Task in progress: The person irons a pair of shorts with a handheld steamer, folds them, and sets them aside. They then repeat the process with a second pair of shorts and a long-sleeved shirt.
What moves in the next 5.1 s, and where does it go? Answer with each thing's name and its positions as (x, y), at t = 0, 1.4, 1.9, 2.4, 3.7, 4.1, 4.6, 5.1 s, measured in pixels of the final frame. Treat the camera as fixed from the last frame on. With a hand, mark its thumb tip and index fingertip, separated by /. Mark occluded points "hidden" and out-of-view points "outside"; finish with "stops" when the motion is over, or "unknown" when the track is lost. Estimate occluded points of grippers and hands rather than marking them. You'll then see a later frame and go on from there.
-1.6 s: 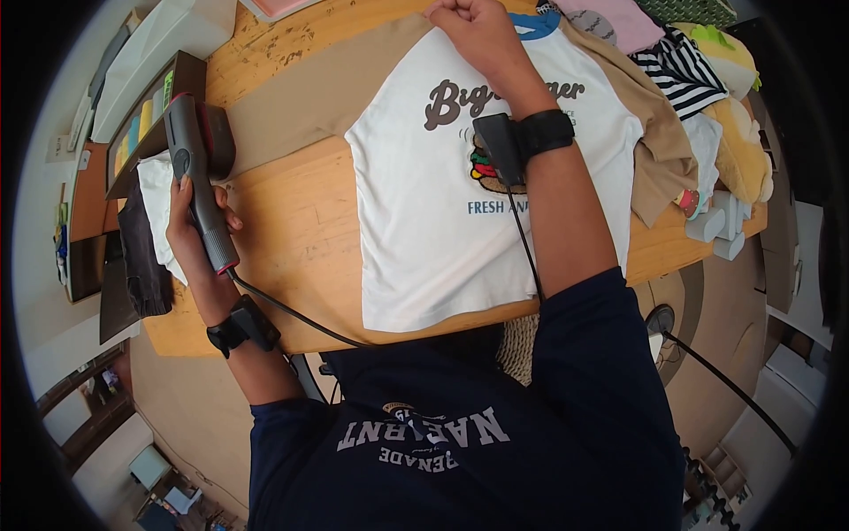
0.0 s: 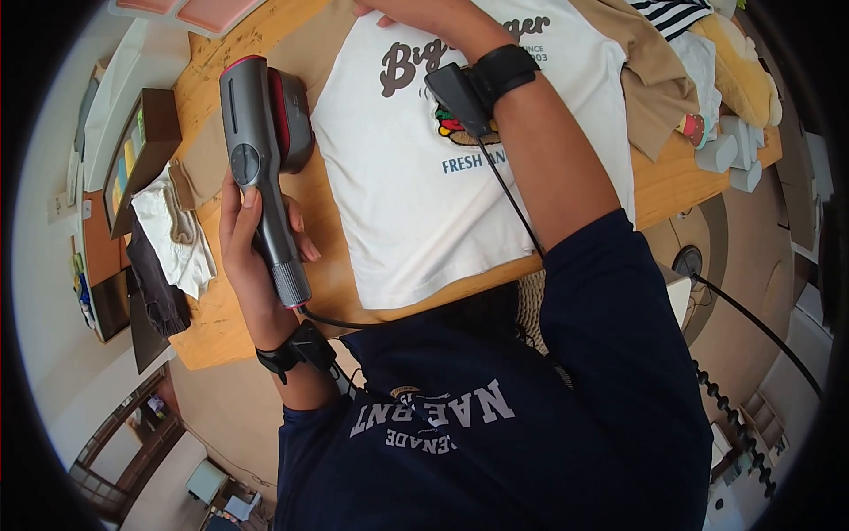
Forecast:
gray and red handheld steamer: (261, 153) hidden hidden (265, 277) (206, 196) (265, 196) (319, 207) (327, 201)
white long-sleeved burger-print shirt with tan sleeves: (444, 126) hidden hidden (455, 124) (324, 118) stops

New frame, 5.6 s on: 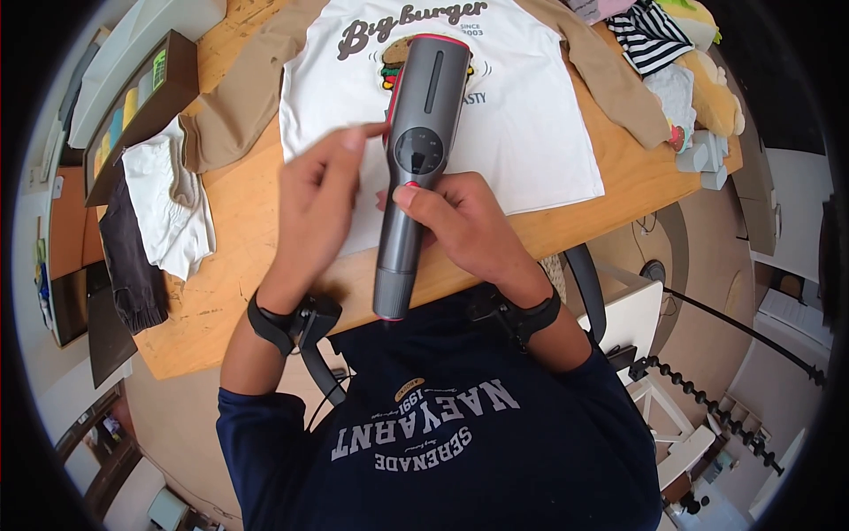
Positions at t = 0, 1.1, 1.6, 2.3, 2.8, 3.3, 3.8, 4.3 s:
gray and red handheld steamer: (421, 143) (515, 112) (567, 103) (504, 150) (440, 169) (540, 151) (610, 153) (575, 143)
left hand: (371, 133)/(378, 120) (368, 110)/(364, 143) (364, 110)/(358, 146) (364, 112)/(361, 145) (334, 100)/(348, 131) stops
right hand: (399, 192)/(394, 214) (536, 141)/(493, 154) (589, 124)/(551, 134) (525, 194)/(486, 209) (455, 207)/(430, 229) (549, 177)/(509, 187) (621, 172)/(584, 173) (597, 172)/(543, 175)

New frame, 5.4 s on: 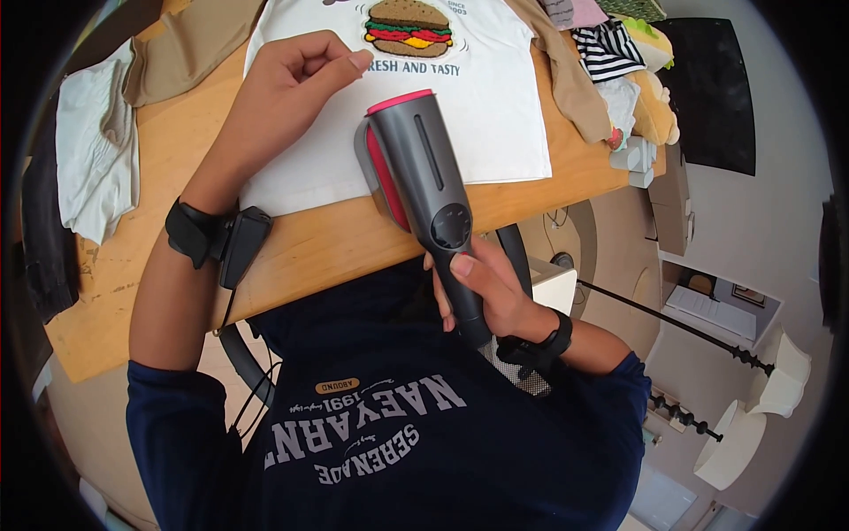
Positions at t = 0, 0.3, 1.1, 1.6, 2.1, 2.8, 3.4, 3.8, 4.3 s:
gray and red handheld steamer: (427, 199) (482, 189) (554, 166) (572, 154) (559, 98) outside outside outside outside
white long-sleeved burger-print shirt with tan sleeves: (409, 46) (409, 46) (409, 46) (409, 46) (409, 46) (409, 46) (409, 46) (409, 46) (392, 49)
left hand: (369, 60)/(350, 87) (366, 63)/(353, 86) (361, 64)/(354, 82) (363, 59)/(352, 82) (361, 68)/(350, 89) (364, 66)/(349, 88) (362, 69)/(347, 93) (371, 91)/(356, 96) (396, 144)/(368, 117)
right hand: (454, 256)/(427, 266) (502, 240)/(470, 253) (570, 202)/(530, 215) (583, 183)/(547, 196) (590, 122)/(543, 140) outside/(454, 27) outside outside outside

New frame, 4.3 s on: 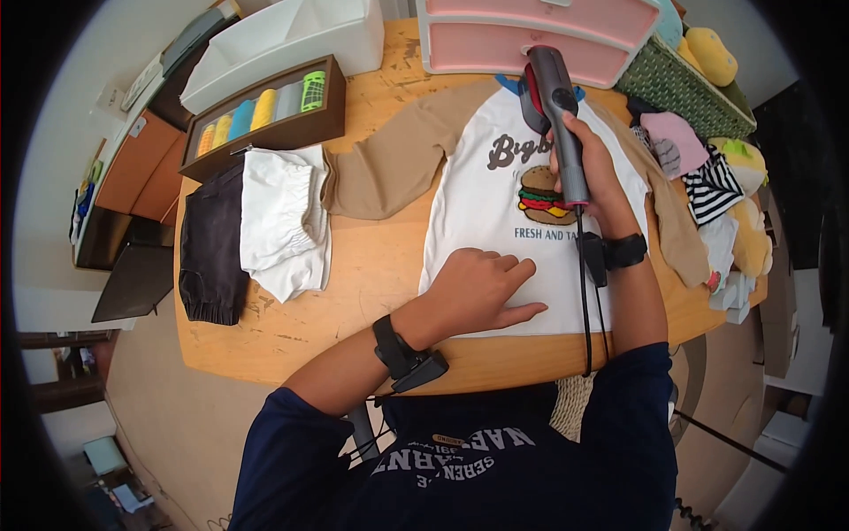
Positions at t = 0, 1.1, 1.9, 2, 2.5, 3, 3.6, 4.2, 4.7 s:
gray and red handheld steamer: (553, 109) (578, 109) (615, 157) (616, 158) (662, 206) (698, 246) (702, 280) (699, 295) (700, 282)
white long-sleeved burger-print shirt with tan sleeves: (537, 204) (536, 207) (500, 237) (500, 237) (506, 239) (502, 235) (490, 229) (481, 224) (479, 225)
left hand: (534, 303)/(517, 278) (524, 327)/(510, 324) (455, 168)/(420, 164) (455, 171)/(420, 170) (432, 169)/(410, 181) (423, 164)/(407, 183) (405, 158)/(394, 175) (469, 175)/(432, 165) (530, 314)/(507, 305)
right hand: (567, 113)/(548, 138) (583, 114)/(561, 135) (615, 165)/(592, 184) (617, 167)/(594, 185) (666, 219)/(641, 236) (706, 257)/(678, 268) (708, 293)/(680, 296) (705, 311)/(677, 317) (707, 299)/(679, 304)

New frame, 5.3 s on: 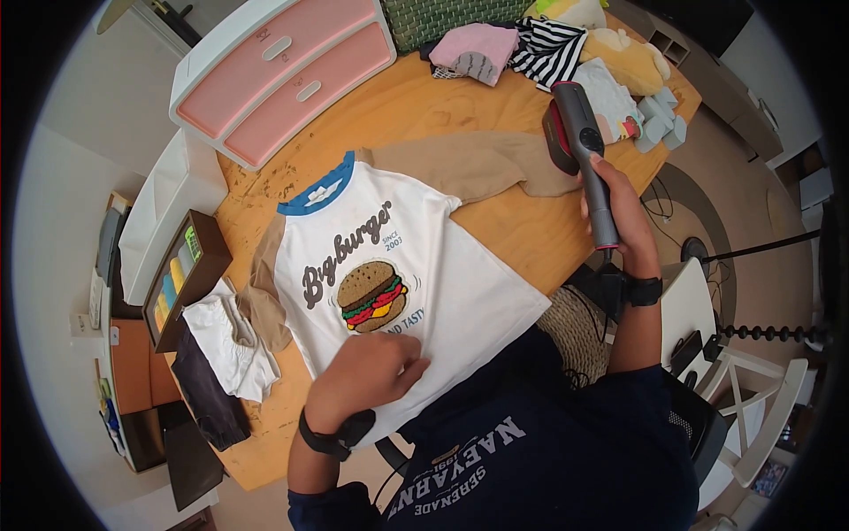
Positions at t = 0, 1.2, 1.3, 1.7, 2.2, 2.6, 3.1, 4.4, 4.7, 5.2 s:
gray and red handheld steamer: (578, 143) (485, 151) (454, 148) (365, 152) (427, 145) (495, 137) (558, 146) (583, 147) (584, 149) (541, 152)
white long-sleeved burger-print shirt with tan sleeves: (374, 299) (369, 281) (369, 281) (370, 280) (374, 280) (374, 280) (373, 280) (299, 290) (299, 290) (354, 280)
left hand: (422, 356)/(402, 356) (323, 167)/(300, 167) (324, 169)/(301, 168) (326, 177)/(304, 174) (328, 180)/(307, 175) (327, 180)/(306, 174) (327, 180)/(306, 177) (237, 384)/(308, 253) (274, 248)/(311, 196) (311, 195)/(301, 192)
right hand: (599, 151)/(580, 180) (508, 161)/(502, 198) (479, 158)/(477, 196) (378, 161)/(394, 192) (445, 149)/(449, 187) (516, 143)/(509, 179) (581, 153)/(565, 182) (603, 160)/(587, 184) (606, 162)/(592, 187) (563, 166)/(545, 193)

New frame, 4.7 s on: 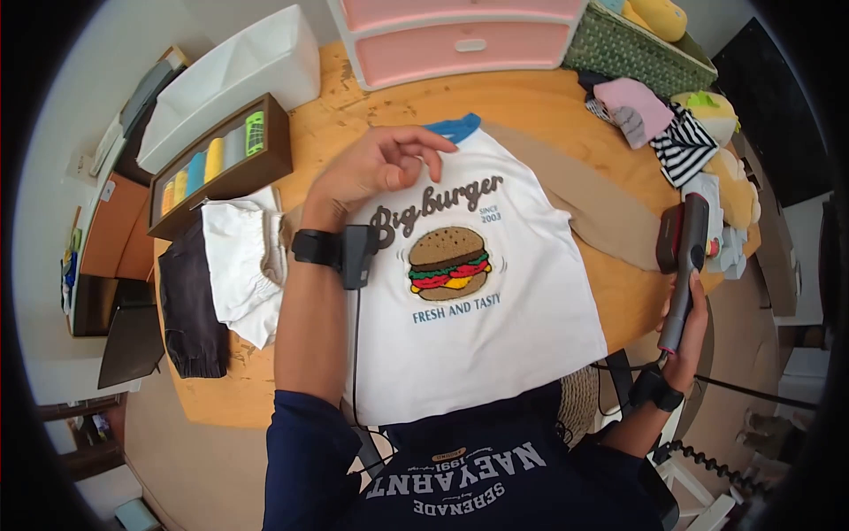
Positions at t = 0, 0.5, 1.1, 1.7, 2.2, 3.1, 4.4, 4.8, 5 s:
gray and red handheld steamer: (686, 252) (671, 243) (542, 236) (583, 247) (637, 260) (665, 215) (604, 211) (616, 218) (623, 221)
left hand: (409, 197)/(456, 158) (431, 151)/(418, 142) (436, 173)/(423, 133) (435, 168)/(425, 138) unknown
right hand: (698, 273)/(674, 285) (683, 266)/(653, 276) (555, 259)/(528, 281) (598, 264)/(565, 286) (649, 277)/(617, 290) (677, 226)/(650, 233) (628, 227)/(601, 253) (638, 235)/(611, 260) (644, 239)/(618, 263)

